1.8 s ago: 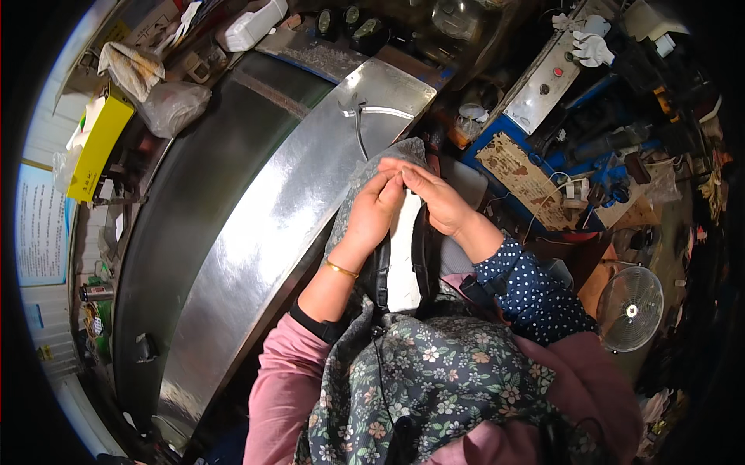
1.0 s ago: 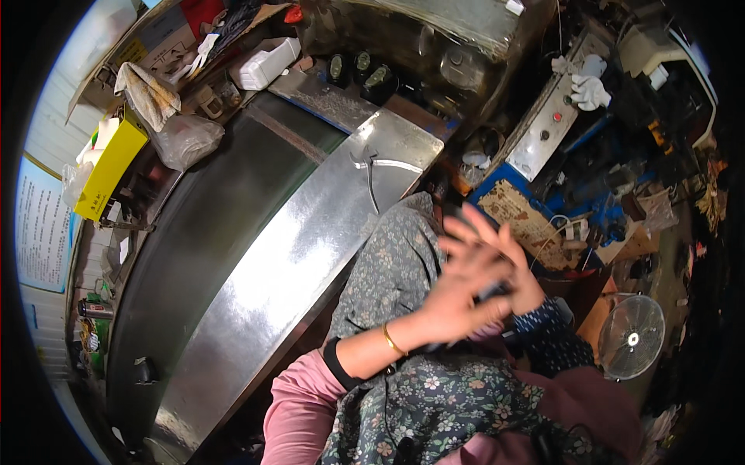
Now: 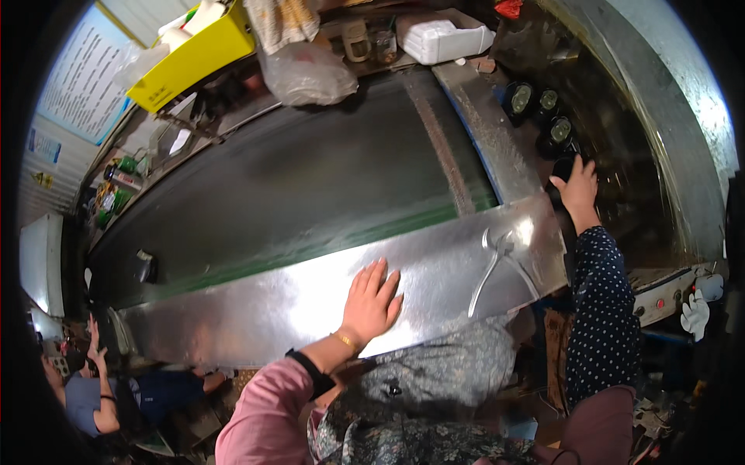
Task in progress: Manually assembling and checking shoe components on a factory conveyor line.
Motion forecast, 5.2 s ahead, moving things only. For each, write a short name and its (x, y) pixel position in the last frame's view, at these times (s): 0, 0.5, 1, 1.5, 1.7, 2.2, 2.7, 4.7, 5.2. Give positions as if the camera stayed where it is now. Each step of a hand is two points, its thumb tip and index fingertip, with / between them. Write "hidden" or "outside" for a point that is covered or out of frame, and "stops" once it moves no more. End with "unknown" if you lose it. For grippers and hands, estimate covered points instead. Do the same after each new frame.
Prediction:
left hand: (398, 299)/(396, 274) (405, 304)/(399, 277) (411, 286)/(404, 260) stops
right hand: (556, 178)/(576, 154) (538, 122)/(524, 105) (455, 266)/(440, 238) (447, 268)/(441, 240) stops

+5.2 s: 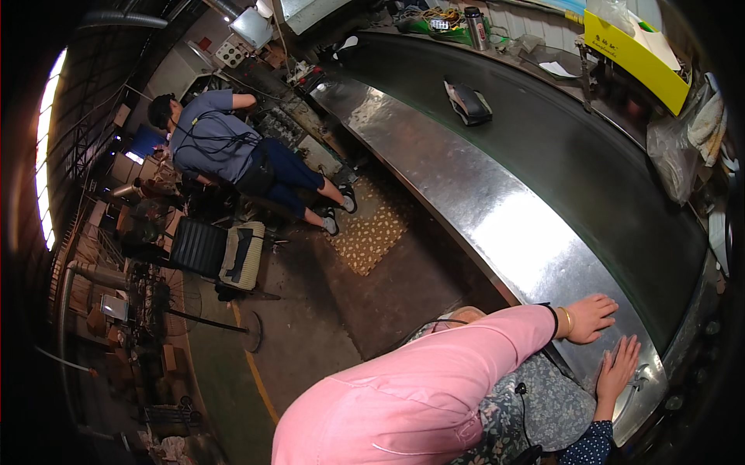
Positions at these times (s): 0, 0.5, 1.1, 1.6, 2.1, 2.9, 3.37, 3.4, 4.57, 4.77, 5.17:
black shoe with white insole: (468, 102) (468, 102) (468, 102) (491, 107) (578, 164) outside outside outside (540, 456) (532, 446) (533, 444)
right hand: (611, 355)/(628, 337) (612, 356)/(628, 339) (568, 426)/(587, 416) (563, 414)/(580, 412) (560, 407)/(580, 404) (566, 439)/(589, 438) (552, 448)/(574, 447) (541, 447)/(562, 447) (531, 431)/(556, 438) (535, 419)/(563, 430) (539, 430)/(562, 442)

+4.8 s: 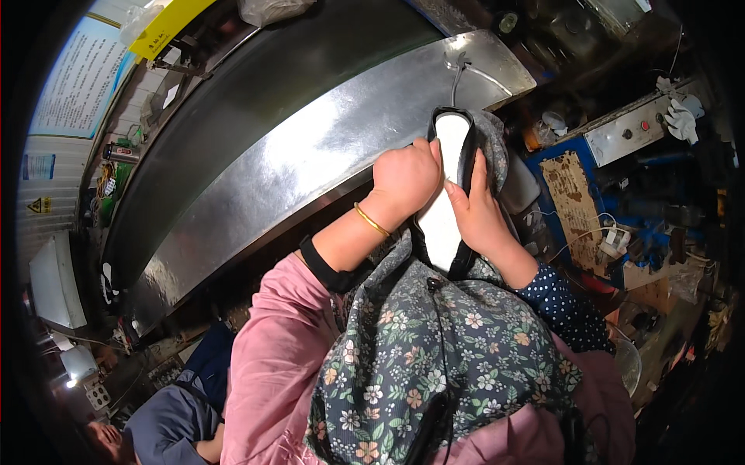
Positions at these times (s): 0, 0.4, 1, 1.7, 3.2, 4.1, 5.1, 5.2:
black shoe with white insole: (447, 192) (464, 187) (478, 200) (482, 191) (514, 254) (537, 45) stops
left hand: (434, 150)/(418, 157) (444, 188)/(434, 190) (496, 124)/(498, 123) (499, 132)/(509, 121) (395, 133)/(392, 121) (375, 142)/(366, 122) stops
right hand: (452, 186)/(480, 152) (472, 181)/(498, 153) (537, 116)/(504, 106) (521, 123)/(499, 117) (566, 265)/(557, 243) (475, 70)/(471, 65) (455, 116)/(455, 111) (457, 116)/(456, 111)

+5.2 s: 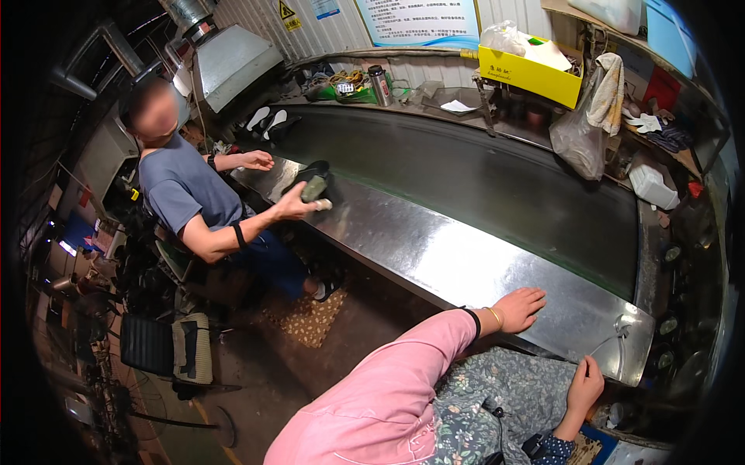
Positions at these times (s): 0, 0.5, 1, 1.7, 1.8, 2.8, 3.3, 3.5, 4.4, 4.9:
black shoe with white insole: (311, 183) (311, 183) (311, 183) (311, 183) (311, 183) (549, 337) (589, 456) outside (617, 444) (612, 453)
left hand: (534, 319)/(544, 300) (533, 317)/(544, 298) (478, 296)/(482, 281) (439, 250)/(451, 221) (430, 245)/(440, 215) (480, 330)/(481, 328) (605, 377)/(601, 391) (593, 385)/(587, 406) (571, 406)/(586, 385) (570, 401)/(585, 381)
right hand: (586, 363)/(588, 358) (573, 371)/(575, 368) (574, 372)/(577, 368) (575, 371)/(577, 368) (575, 371)/(577, 367) (569, 370)/(578, 354) (572, 423)/(594, 409) (572, 424)/(588, 413) (553, 422)/(542, 419) (523, 431)/(538, 426)

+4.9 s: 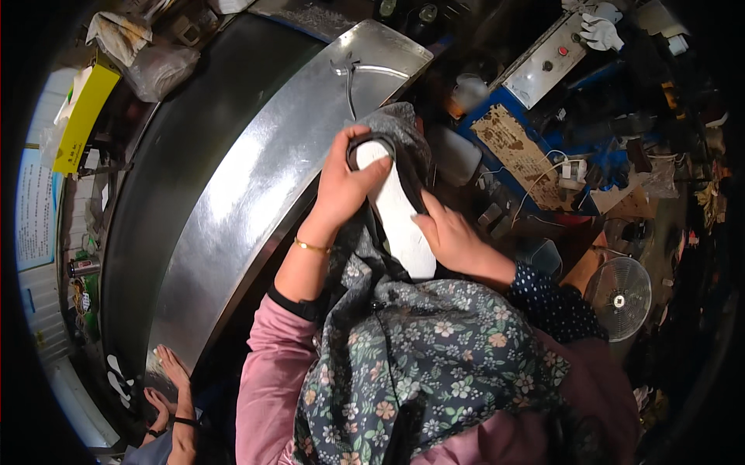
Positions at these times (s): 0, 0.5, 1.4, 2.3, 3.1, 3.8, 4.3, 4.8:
black shoe with white insole: (393, 209) (369, 201) (411, 212) (409, 199) (406, 196) (406, 198) (455, 176) (451, 225)
left hand: (386, 162)/(371, 135) (352, 171)/(340, 173) (405, 138)/(399, 126) (395, 130)/(399, 115) (406, 133)/(395, 110) unknown
right hand: (415, 221)/(422, 196) (383, 211)/(398, 161) (405, 108)/(377, 114) (408, 114)/(395, 118) (413, 134)/(391, 107) (415, 132)/(393, 106) (492, 121)/(436, 109) (514, 214)/(501, 206)

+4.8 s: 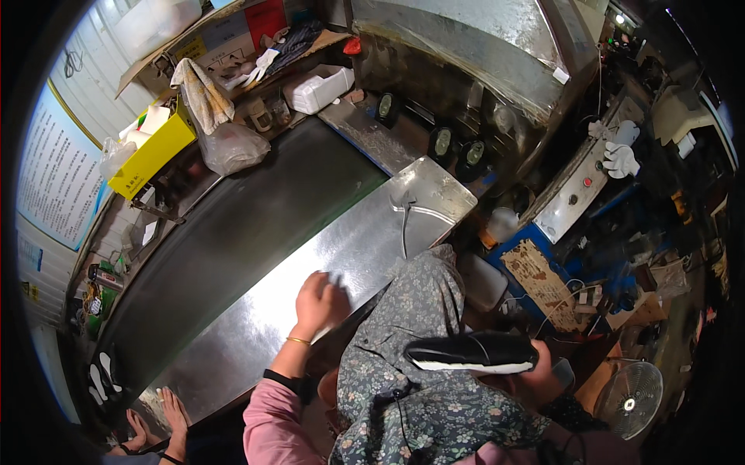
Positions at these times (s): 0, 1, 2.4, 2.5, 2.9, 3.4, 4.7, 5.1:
left hand: (335, 288)/(326, 276) (312, 293)/(300, 276) (319, 282)/(304, 266) stops
right hand: (527, 345)/(517, 336) (375, 328)/(366, 317) (349, 266)/(327, 251) (361, 256)/(338, 241) (364, 257)/(345, 245) stops

